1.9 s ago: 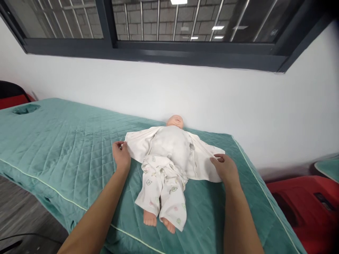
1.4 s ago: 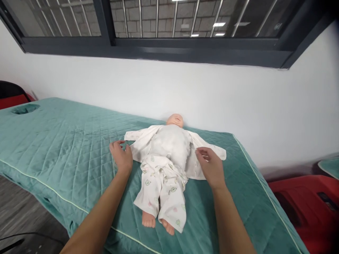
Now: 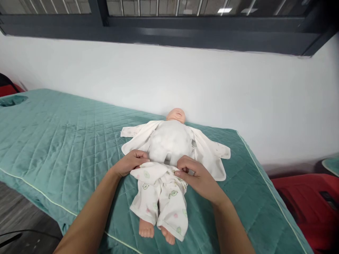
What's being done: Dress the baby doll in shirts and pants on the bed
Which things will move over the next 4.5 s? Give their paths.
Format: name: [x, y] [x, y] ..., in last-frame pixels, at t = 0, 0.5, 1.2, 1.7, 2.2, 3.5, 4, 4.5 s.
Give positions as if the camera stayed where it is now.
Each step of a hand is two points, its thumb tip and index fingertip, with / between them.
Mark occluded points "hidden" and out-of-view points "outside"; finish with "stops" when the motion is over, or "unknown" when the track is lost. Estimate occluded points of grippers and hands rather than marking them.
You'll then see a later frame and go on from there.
patterned baby pants: [160, 192] [165, 189] [167, 180] [167, 184] [166, 185] [167, 181] [167, 182] [166, 184]
left hand: [151, 160]/[143, 166] [176, 165]/[172, 164] [154, 145]/[152, 147] [152, 148]/[154, 150] [148, 161]/[153, 155] [159, 148]/[162, 142] [155, 149]/[157, 144] [154, 149]/[155, 144]
right hand: [177, 170]/[183, 175] [182, 153]/[184, 157] [191, 148]/[192, 147] [185, 159]/[190, 158] [185, 161]/[190, 157] [187, 156]/[182, 149] [184, 157]/[181, 150] [187, 159]/[185, 154]

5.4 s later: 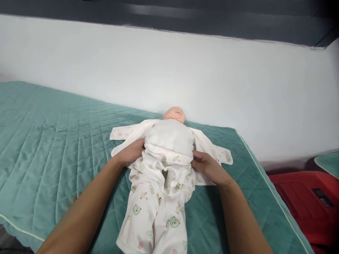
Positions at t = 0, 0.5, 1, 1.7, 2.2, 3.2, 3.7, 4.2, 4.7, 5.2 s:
patterned baby pants: [160, 193] [163, 192] [161, 192] [162, 194] [163, 183] stops
baby doll: [169, 135] [170, 125] stops
right hand: [187, 163]/[184, 160] [190, 162]/[187, 162] [192, 154]/[191, 158] [175, 166]/[183, 160] [180, 136]/[186, 141] [188, 150]/[188, 151] [192, 147]/[194, 146] [190, 153]/[192, 152] [191, 153]/[188, 152] [191, 149]/[189, 152]

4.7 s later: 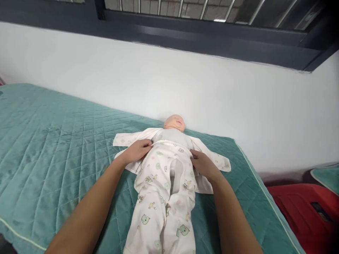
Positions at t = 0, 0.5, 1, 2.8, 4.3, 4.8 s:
left hand: [152, 147]/[149, 151] [152, 145]/[149, 149] [153, 154]/[157, 151] [164, 152]/[164, 145] stops
right hand: [191, 162]/[189, 161] [191, 157]/[190, 160] [188, 162]/[183, 156] [185, 160]/[180, 153] [186, 158]/[183, 156] [187, 157]/[184, 157]

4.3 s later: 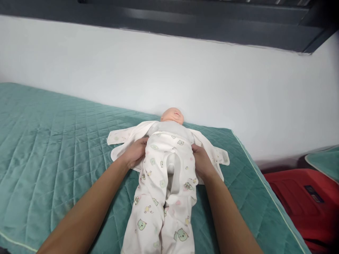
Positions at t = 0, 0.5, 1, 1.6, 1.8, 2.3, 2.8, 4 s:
patterned baby pants: [164, 188] [164, 188] [161, 188] [164, 188] [164, 188] [163, 187] [162, 184] [161, 177]
right hand: [183, 151]/[180, 150] [184, 150]/[182, 150] [183, 154]/[179, 149] [189, 151]/[183, 148] [191, 151]/[186, 143] [192, 143]/[190, 142] [175, 140]/[176, 138] [181, 132]/[184, 137]

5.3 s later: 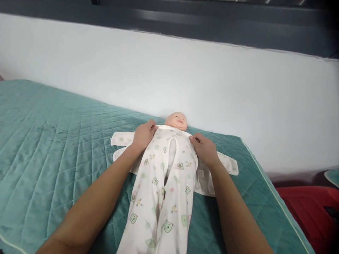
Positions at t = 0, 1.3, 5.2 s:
patterned baby pants: [163, 183] [166, 184] [168, 192]
left hand: [157, 126]/[155, 129] [162, 129]/[167, 130] unknown
right hand: [191, 136]/[192, 143] [186, 134]/[183, 133] [189, 157]/[188, 156]

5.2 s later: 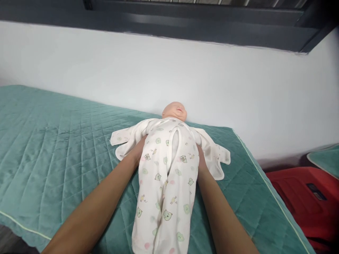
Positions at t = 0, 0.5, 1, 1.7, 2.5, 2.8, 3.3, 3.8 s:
patterned baby pants: [167, 178] [167, 175] [166, 173] [164, 176] [165, 179] [165, 173] [166, 184] [167, 189]
baby doll: [174, 116] [173, 116] [169, 122] stops
right hand: [185, 146]/[184, 145] [193, 137]/[182, 138] [186, 168]/[194, 152] [164, 240]/[159, 232] [193, 248]/[186, 224] [182, 251]/[182, 243] outside outside

